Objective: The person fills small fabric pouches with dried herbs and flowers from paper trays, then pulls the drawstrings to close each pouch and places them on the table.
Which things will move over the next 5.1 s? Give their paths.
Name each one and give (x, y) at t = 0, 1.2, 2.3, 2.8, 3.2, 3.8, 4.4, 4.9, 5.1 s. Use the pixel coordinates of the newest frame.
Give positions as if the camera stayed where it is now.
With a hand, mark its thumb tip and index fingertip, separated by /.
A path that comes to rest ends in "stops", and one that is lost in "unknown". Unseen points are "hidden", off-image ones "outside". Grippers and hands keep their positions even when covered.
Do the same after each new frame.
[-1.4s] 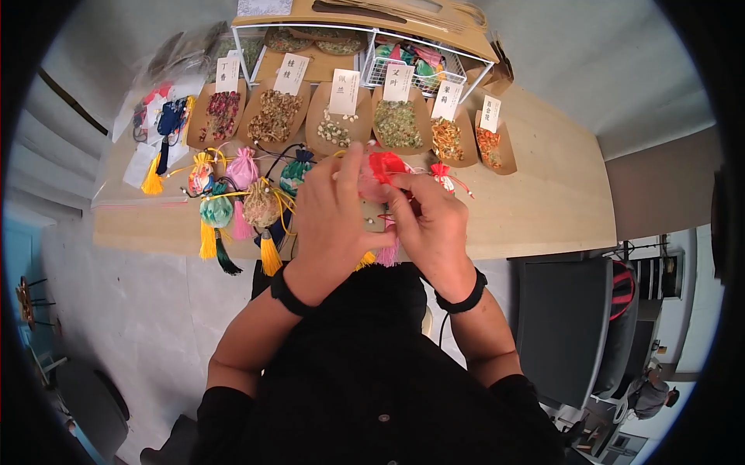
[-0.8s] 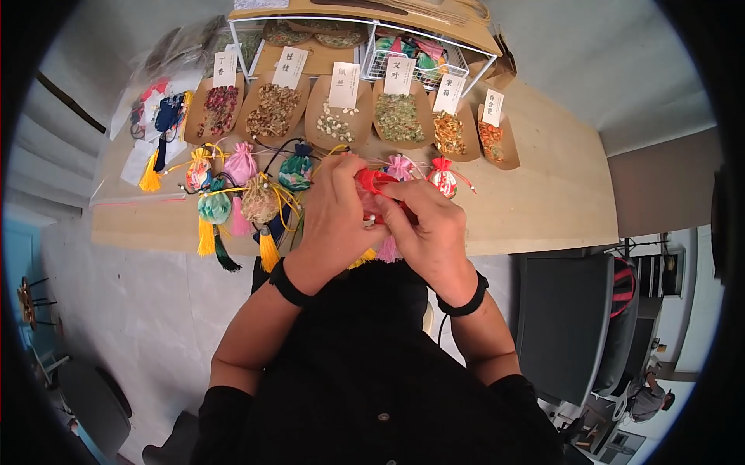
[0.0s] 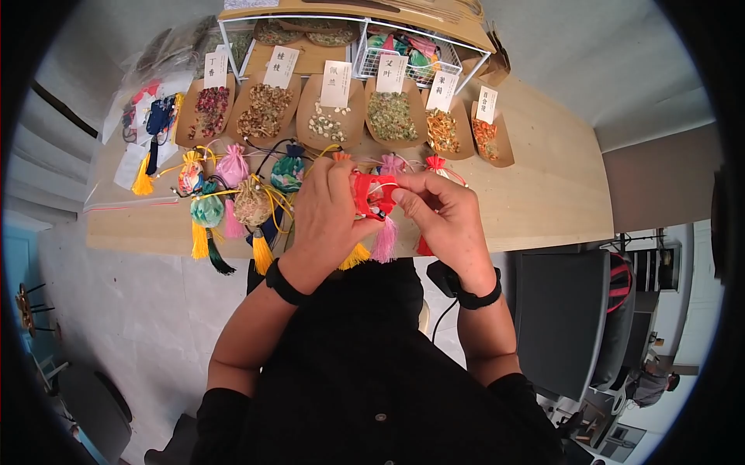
pink floral drawstring pouch with red rim and tassel: (371, 195) (364, 160) (377, 114) (391, 112) (393, 108) (375, 98) (377, 112) (387, 115) (390, 113)
left hand: (371, 216)/(351, 164) (373, 186)/(345, 148) (377, 140)/(358, 104) (397, 136)/(376, 101) (398, 134)/(376, 99) (380, 124)/(356, 90) (374, 141)/(358, 101) (388, 143)/(372, 103) (393, 140)/(374, 102)
right hand: (399, 197)/(398, 182) (388, 128)/(379, 108) (408, 114)/(402, 102) (414, 109)/(404, 92) (423, 100)/(411, 83) (385, 131)/(388, 99) (403, 117)/(400, 104) (409, 107)/(400, 95) (409, 106)/(396, 93)

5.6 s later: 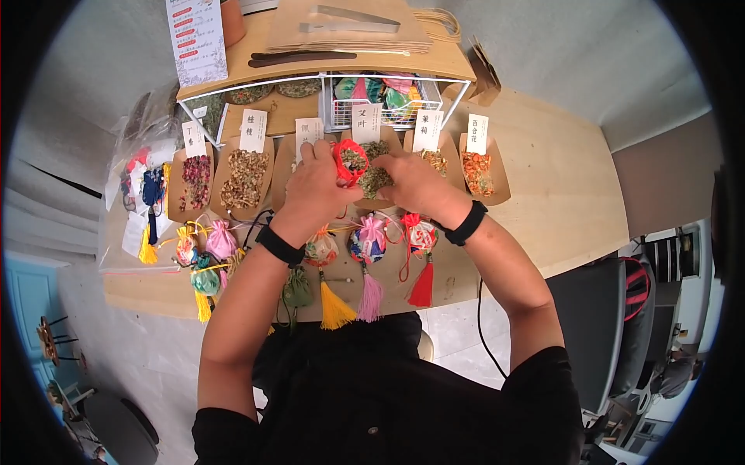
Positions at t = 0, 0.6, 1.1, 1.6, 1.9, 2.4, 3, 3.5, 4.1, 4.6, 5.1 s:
pink floral drawstring pouch with red rim and tassel: (349, 163) (354, 177) (366, 172) (372, 165) (370, 162) (370, 185) (359, 197) (356, 200) (385, 223) (366, 224) (370, 235)
left hand: (356, 192)/(328, 153) (354, 206)/(333, 168) (374, 198)/(347, 164) (387, 191)/(353, 160) (389, 186)/(352, 155) (386, 202)/(352, 167) (390, 224)/(344, 178) (386, 228)/(335, 188) (374, 247)/(350, 185) (371, 241)/(356, 214) (353, 233)/(353, 219)
right hand: (386, 189)/(378, 162) (382, 180)/(376, 167) (376, 167)/(370, 155) (380, 154)/(369, 146) (395, 145)/(383, 136) (366, 231)/(367, 192) (356, 245)/(359, 206) (390, 256)/(398, 213) (407, 253)/(407, 243) (406, 248)/(391, 236) (390, 252)/(390, 245)

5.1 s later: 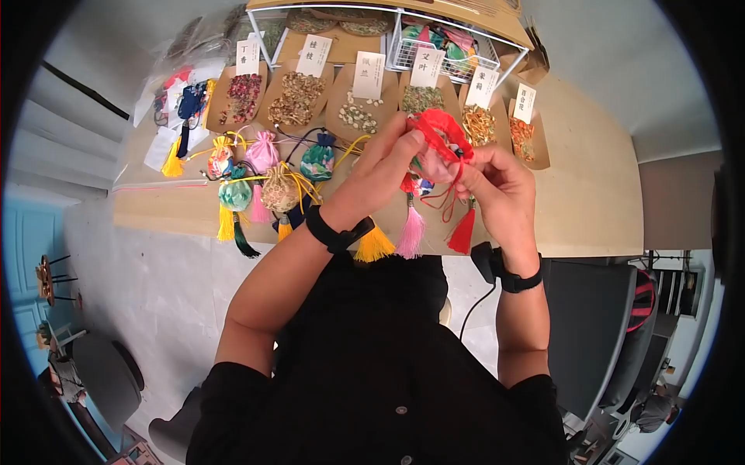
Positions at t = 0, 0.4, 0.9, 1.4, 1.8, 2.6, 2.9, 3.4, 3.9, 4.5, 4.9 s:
pink floral drawstring pouch with red rim and tassel: (439, 149) (440, 154) (448, 181) (443, 197) (400, 266) (388, 211) stops
navy blue patterned drawstring pouch: (192, 100) (192, 100) (192, 100) (192, 100) (192, 100) (192, 100) (192, 100) (192, 100) (195, 96) (171, 96) (340, 160)
left hand: (423, 144)/(422, 133) (416, 142)/(417, 123) (404, 177)/(399, 172) (388, 195)/(381, 193) (319, 277)/(310, 274) (350, 183)/(336, 181) (339, 186)/(328, 171) (187, 122)/(175, 122) (205, 105)/(171, 101) (157, 101)/(167, 97) (315, 173)/(321, 160)
right hand: (458, 167)/(458, 161) (464, 171)/(464, 166) (474, 192)/(475, 186) (477, 201)/(479, 197) (468, 272)/(470, 272) (436, 199)/(437, 196) (442, 201)/(445, 189) (459, 204)/(465, 231) (461, 218)/(463, 241) (447, 212)/(450, 224) (399, 192)/(410, 153)

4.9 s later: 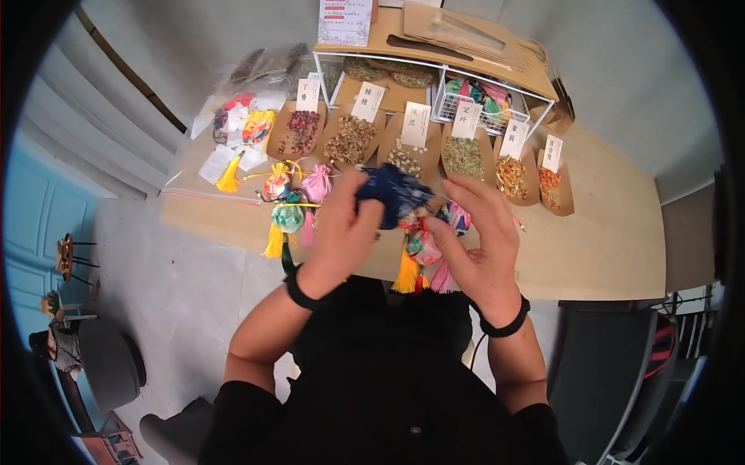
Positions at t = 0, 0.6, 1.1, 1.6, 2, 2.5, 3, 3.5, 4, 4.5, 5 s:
navy blue patterned drawstring pouch: (392, 194) (460, 225) (487, 231) (495, 227) (490, 214) (494, 192) (492, 194) (496, 192) (501, 189) (515, 173) (518, 173)
left hand: (371, 203)/(376, 192) (465, 264)/(455, 192) (481, 251)/(478, 209) (488, 246)/(488, 205) (484, 238)/(482, 199) (490, 213)/(482, 179) (483, 213)/(483, 179) (491, 211)/(486, 181) (493, 207)/(490, 175) (508, 189)/(503, 160) (512, 186)/(506, 159)
right hand: (441, 222)/(452, 189) (467, 249)/(476, 245) (484, 249)/(500, 248) (494, 241)/(507, 245) (490, 222)/(501, 227) (524, 186)/(529, 177) (508, 188)/(508, 162) (513, 183)/(508, 166) (514, 183)/(511, 170) (531, 175)/(532, 166) (540, 175)/(539, 165)

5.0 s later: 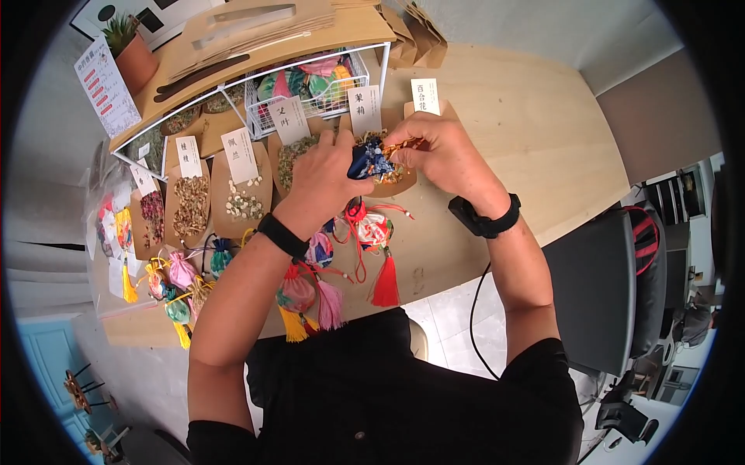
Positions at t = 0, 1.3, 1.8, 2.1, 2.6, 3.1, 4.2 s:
navy blue patterned drawstring pouch: (369, 160) (373, 158) (370, 153) (350, 139) (334, 138) (345, 163) (352, 167)
left hand: (367, 181)/(347, 151) (376, 182)/(356, 150) (377, 177)/(354, 143) (371, 160)/(351, 130) (357, 159)/(339, 128) (353, 188)/(328, 157) (354, 193)/(328, 161)
right hand: (395, 156)/(389, 143) (387, 156)/(372, 137) (391, 145)/(379, 123) (414, 144)/(408, 127) (393, 182)/(380, 142) (386, 168)/(375, 145) (388, 152)/(385, 137)

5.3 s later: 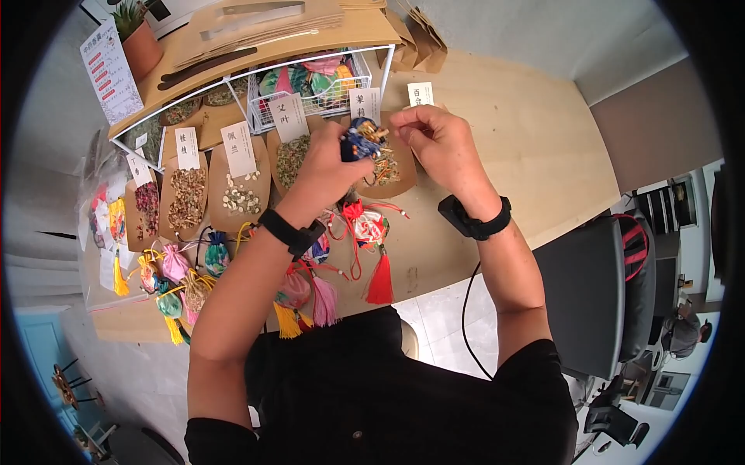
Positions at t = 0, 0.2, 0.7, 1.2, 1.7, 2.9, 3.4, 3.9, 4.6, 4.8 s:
navy blue patterned drawstring pouch: (362, 141) (350, 135) (338, 139) (344, 162) (359, 162) (365, 200) (332, 240) (327, 240) (304, 332) (331, 368)
left hand: (370, 163)/(348, 133) (357, 159)/(341, 126) (362, 159)/(340, 131) (350, 185)/(326, 155) (362, 187)/(336, 151) (392, 238)/(350, 180) (361, 249)/(316, 202) (289, 268)/(289, 235) (260, 342)/(250, 346) (268, 385)/(255, 388)
right hand: (407, 132)/(396, 123) (401, 151)/(396, 141) (396, 172)/(388, 154) (385, 167)/(383, 159) (394, 152)/(389, 142) (393, 210)/(388, 198) (351, 267)/(343, 235) (359, 252)/(361, 240) (361, 323)/(366, 318) (409, 353)/(411, 351)

